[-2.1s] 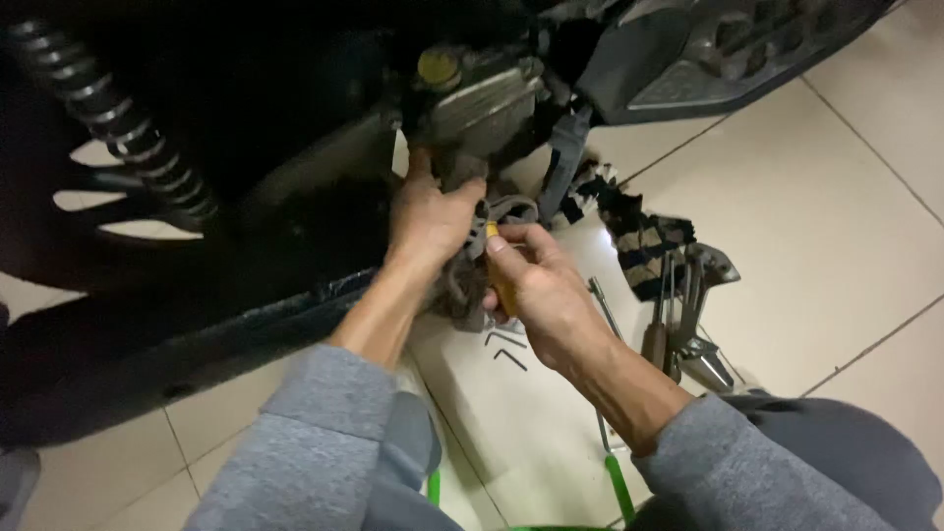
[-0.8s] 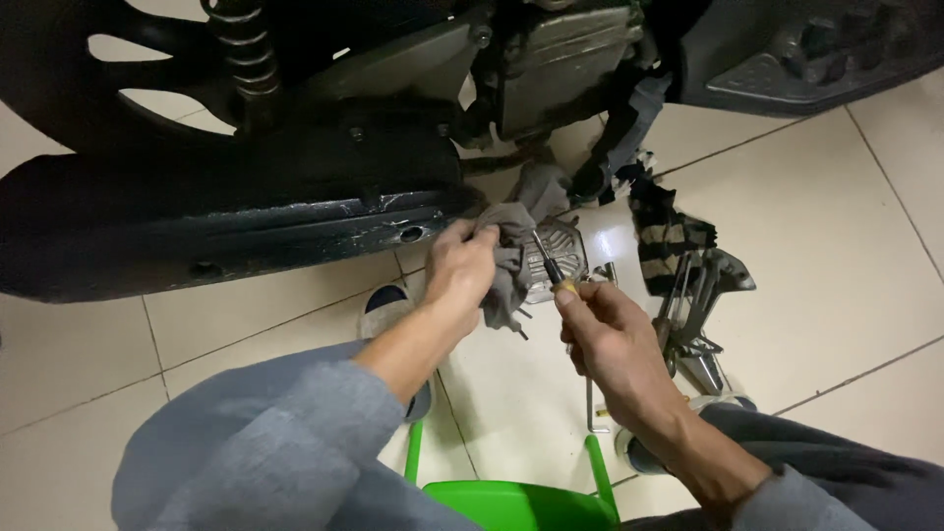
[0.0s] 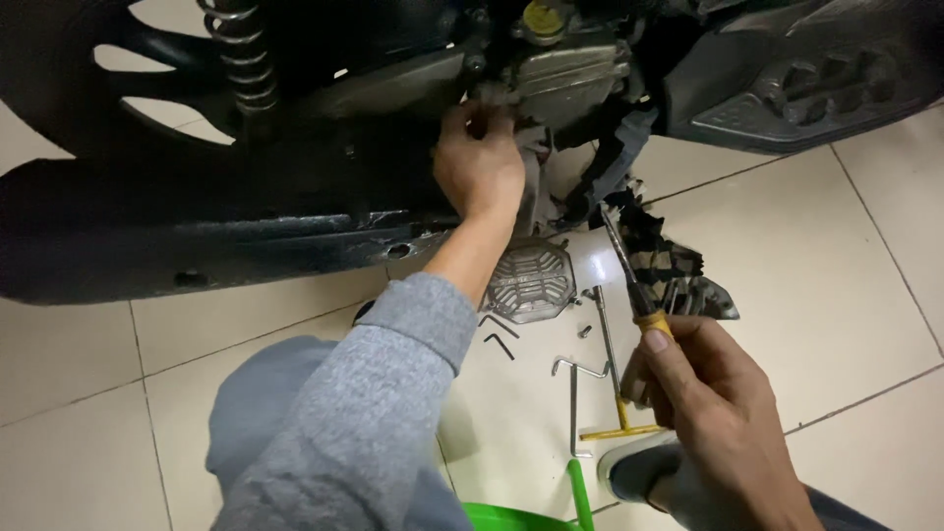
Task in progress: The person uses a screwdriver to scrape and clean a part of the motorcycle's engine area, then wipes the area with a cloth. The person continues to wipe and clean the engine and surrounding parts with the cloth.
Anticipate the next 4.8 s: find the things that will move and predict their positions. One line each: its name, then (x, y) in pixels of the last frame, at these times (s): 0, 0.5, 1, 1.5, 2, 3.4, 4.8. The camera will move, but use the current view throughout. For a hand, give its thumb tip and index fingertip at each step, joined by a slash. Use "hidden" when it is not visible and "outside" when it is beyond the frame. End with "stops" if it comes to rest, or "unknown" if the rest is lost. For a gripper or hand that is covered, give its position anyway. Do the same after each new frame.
yellow-handled screwdriver: (645, 310) (656, 320) (654, 320) (639, 321) (632, 326) (652, 278) (645, 89)
grey cloth rag: (513, 162) (527, 178) (540, 164) (524, 186) (535, 180) (549, 166) (574, 106)
left hand: (499, 111)/(487, 106) (514, 93)/(508, 86) (512, 90)/(521, 81) (515, 80)/(509, 75) (528, 61)/(521, 55) (574, 74)/(576, 51) (579, 82)/(547, 86)
right hand: (650, 333)/(633, 342) (666, 350)/(649, 348) (660, 354)/(647, 351) (647, 357)/(635, 348) (635, 365)/(631, 356) (660, 310)/(635, 309) (652, 88)/(642, 92)

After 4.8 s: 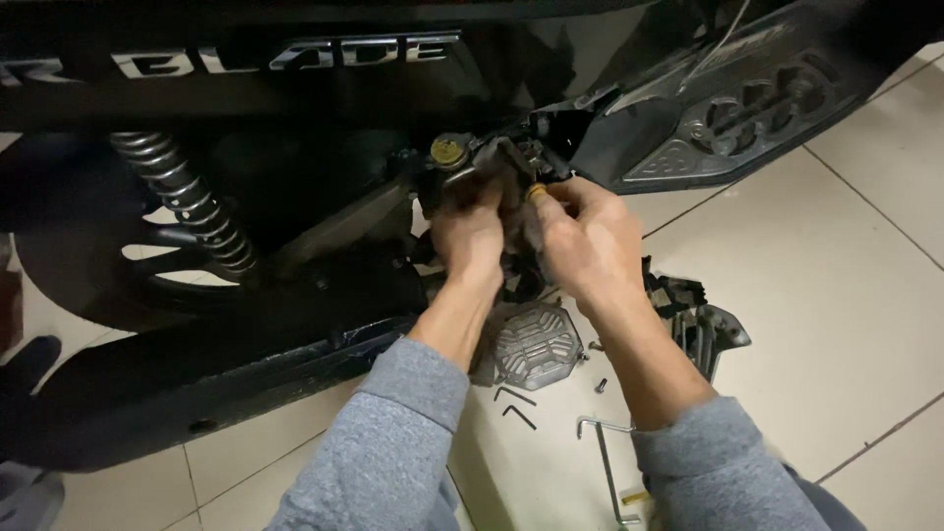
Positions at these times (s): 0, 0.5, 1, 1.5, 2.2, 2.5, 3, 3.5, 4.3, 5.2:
yellow-handled screwdriver: (535, 190) (520, 197) (524, 189) (523, 199) (545, 188) (515, 199) (515, 190) (511, 206) (514, 205) (515, 218)
grey cloth rag: (504, 199) (509, 196) (515, 185) (507, 186) (528, 179) (507, 184) (503, 170) (498, 176) (494, 189) (498, 202)
left hand: (500, 182)/(480, 188) (503, 137)/(473, 161) (515, 142)/(500, 165) (504, 134)/(486, 157) (547, 134)/(546, 155) (497, 154)/(487, 177) (500, 132)/(488, 151) (495, 153)/(486, 174) (499, 156)/(488, 175) (509, 181)/(495, 207)
right hand: (536, 192)/(539, 189) (524, 197)/(523, 200) (525, 190)/(531, 190) (536, 198)/(529, 198) (535, 191)/(545, 185) (509, 203)/(516, 196) (512, 196)/(515, 191) (502, 221)/(512, 204) (509, 212)/(510, 201) (508, 229)/(508, 222)

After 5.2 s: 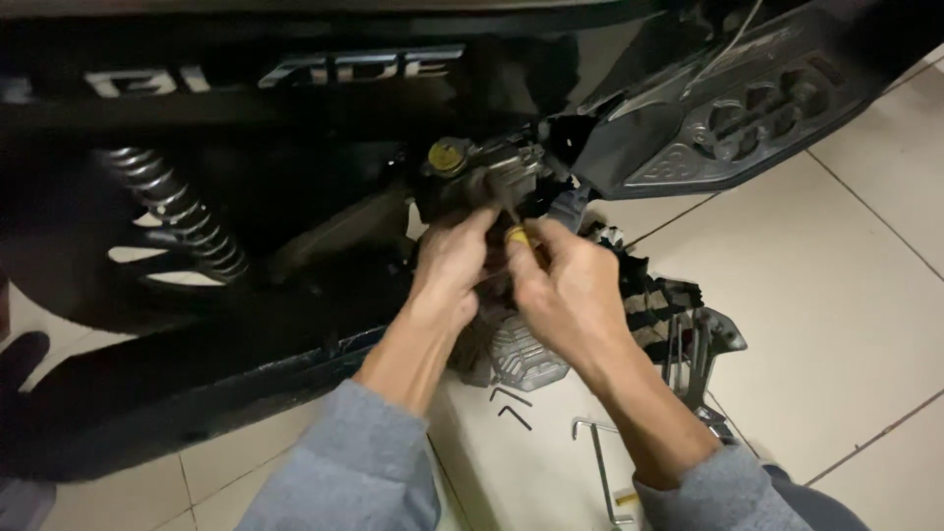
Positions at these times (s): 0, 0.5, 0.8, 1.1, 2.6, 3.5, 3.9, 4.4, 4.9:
yellow-handled screwdriver: (515, 233) (506, 214) (511, 208) (517, 211) (542, 248) (547, 267) (520, 249) (517, 217) (523, 206)
grey cloth rag: (497, 214) (487, 201) (493, 192) (500, 194) (498, 258) (505, 299) (504, 252) (506, 203) (512, 196)
left hand: (509, 195)/(494, 217) (498, 165)/(491, 184) (513, 165)/(505, 183) (504, 176)/(498, 194) (504, 196)/(499, 204) (555, 210)/(555, 215) (512, 205)/(521, 194) (514, 167)/(513, 186) (512, 161)/(511, 175)
right hand: (507, 245)/(507, 237) (506, 217)/(508, 211) (513, 210)/(512, 205) (515, 208)/(520, 207) (541, 259)/(539, 248) (546, 278)/(548, 264) (513, 261)/(525, 254) (507, 223)/(517, 225) (525, 211)/(540, 223)

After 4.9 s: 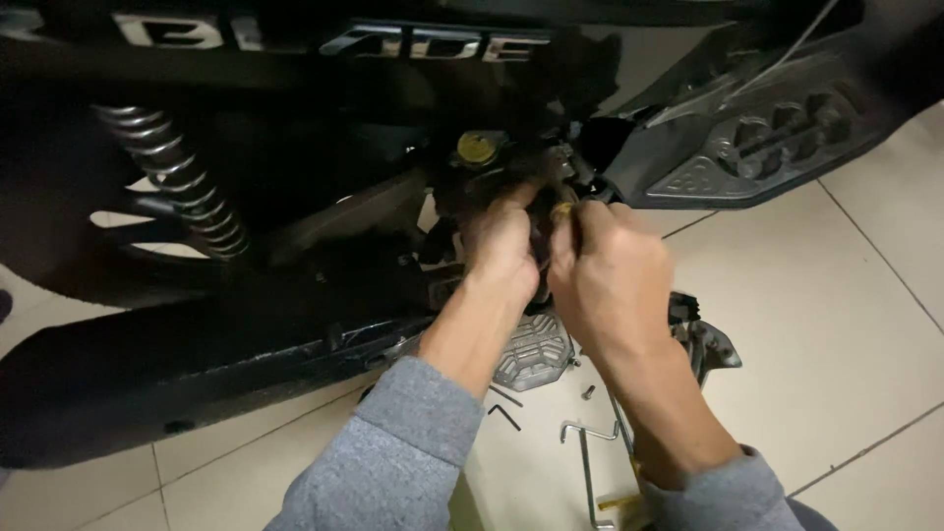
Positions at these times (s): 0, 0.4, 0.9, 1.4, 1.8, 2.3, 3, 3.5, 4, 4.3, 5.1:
yellow-handled screwdriver: (562, 209) (567, 202) (567, 195) (592, 215) (608, 225) (592, 188) (592, 188) (591, 182) (566, 203) (566, 200) (557, 208)
grey cloth rag: (543, 195) (547, 187) (551, 178) (574, 195) (592, 200) (570, 174) (566, 179) (565, 178) (558, 177) (553, 178) (550, 181)
left hand: (550, 158)/(542, 172) (550, 144)/(541, 158) (557, 135)/(529, 159) (591, 163)/(571, 177) (605, 176)/(585, 183) (588, 147)/(572, 164) (574, 151)/(564, 160) (573, 163)/(562, 180) (560, 174)/(547, 181) (555, 149)/(543, 162) (555, 157)/(546, 168)
right hand: (565, 215)/(578, 229) (568, 210)/(578, 225) (572, 197)/(579, 221) (595, 222)/(597, 237) (604, 235)/(607, 250) (590, 193)/(595, 206) (596, 188)/(589, 198) (591, 183)/(588, 194) (563, 209)/(567, 222) (568, 204)/(563, 215) (561, 212)/(554, 219)

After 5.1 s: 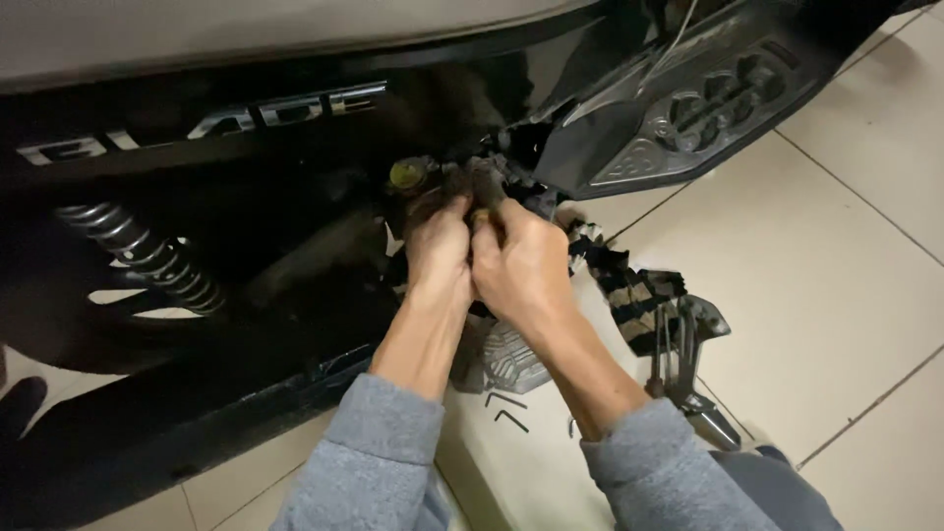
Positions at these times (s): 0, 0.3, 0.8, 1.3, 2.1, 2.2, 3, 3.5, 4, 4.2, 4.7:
yellow-handled screwdriver: (482, 215) (486, 216) (512, 218) (478, 233) (490, 228) (472, 247) (423, 272) (425, 305) (425, 312) (423, 296) (423, 274)
grey cloth rag: (476, 192) (479, 188) (500, 194) (466, 209) (482, 193) (464, 212) (421, 245) (432, 266) (425, 273) (414, 266) (427, 234)
left hand: (471, 170)/(474, 180) (475, 193)/(474, 202) (514, 182)/(509, 188) (473, 201)/(477, 208) (482, 198)/(487, 204) (465, 214)/(472, 219) (424, 246)/(423, 245) (405, 254)/(419, 263) (409, 259)/(426, 265) (393, 244)/(413, 249) (411, 219)/(426, 225)
right hand: (485, 219)/(483, 226) (485, 214)/(486, 222) (506, 224)/(512, 223) (478, 243)/(482, 244) (488, 238)/(498, 237) (467, 262)/(472, 261) (410, 278)/(427, 278) (414, 316)/(432, 305) (414, 321)/(437, 306) (421, 299)/(436, 295) (423, 281)/(429, 287)

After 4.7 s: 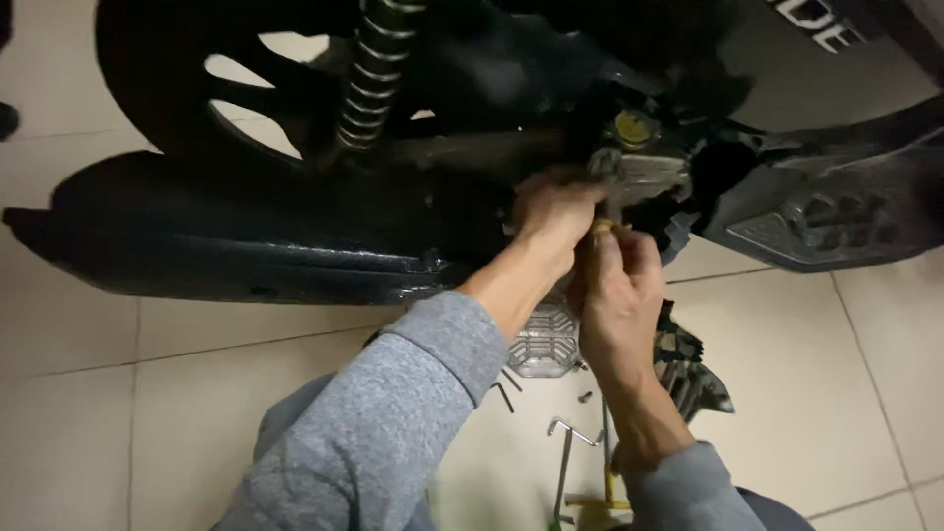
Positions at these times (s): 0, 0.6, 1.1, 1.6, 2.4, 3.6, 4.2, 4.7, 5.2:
yellow-handled screwdriver: (603, 224) (587, 244) (583, 236) (587, 244) (584, 233) (701, 236) (706, 235) (706, 236) (712, 228)
grey cloth rag: (599, 189) (589, 207) (587, 202) (592, 206) (574, 212) (681, 215) (684, 218) (672, 216) (674, 206)
left hand: (607, 167)/(591, 180) (586, 202)/(579, 206) (584, 189)/(574, 196) (591, 193)/(576, 200) (570, 190)/(569, 207) (702, 204)/(687, 214) (713, 200)/(683, 206) (692, 201)/(669, 205) (693, 191)/(666, 197)
right hand: (605, 231)/(595, 238) (588, 247)/(582, 247) (584, 240)/(574, 247) (579, 249)/(591, 254) (577, 249)/(590, 238) (689, 253)/(700, 252) (698, 252)/(705, 248) (702, 247)/(703, 251) (699, 237)/(706, 237)

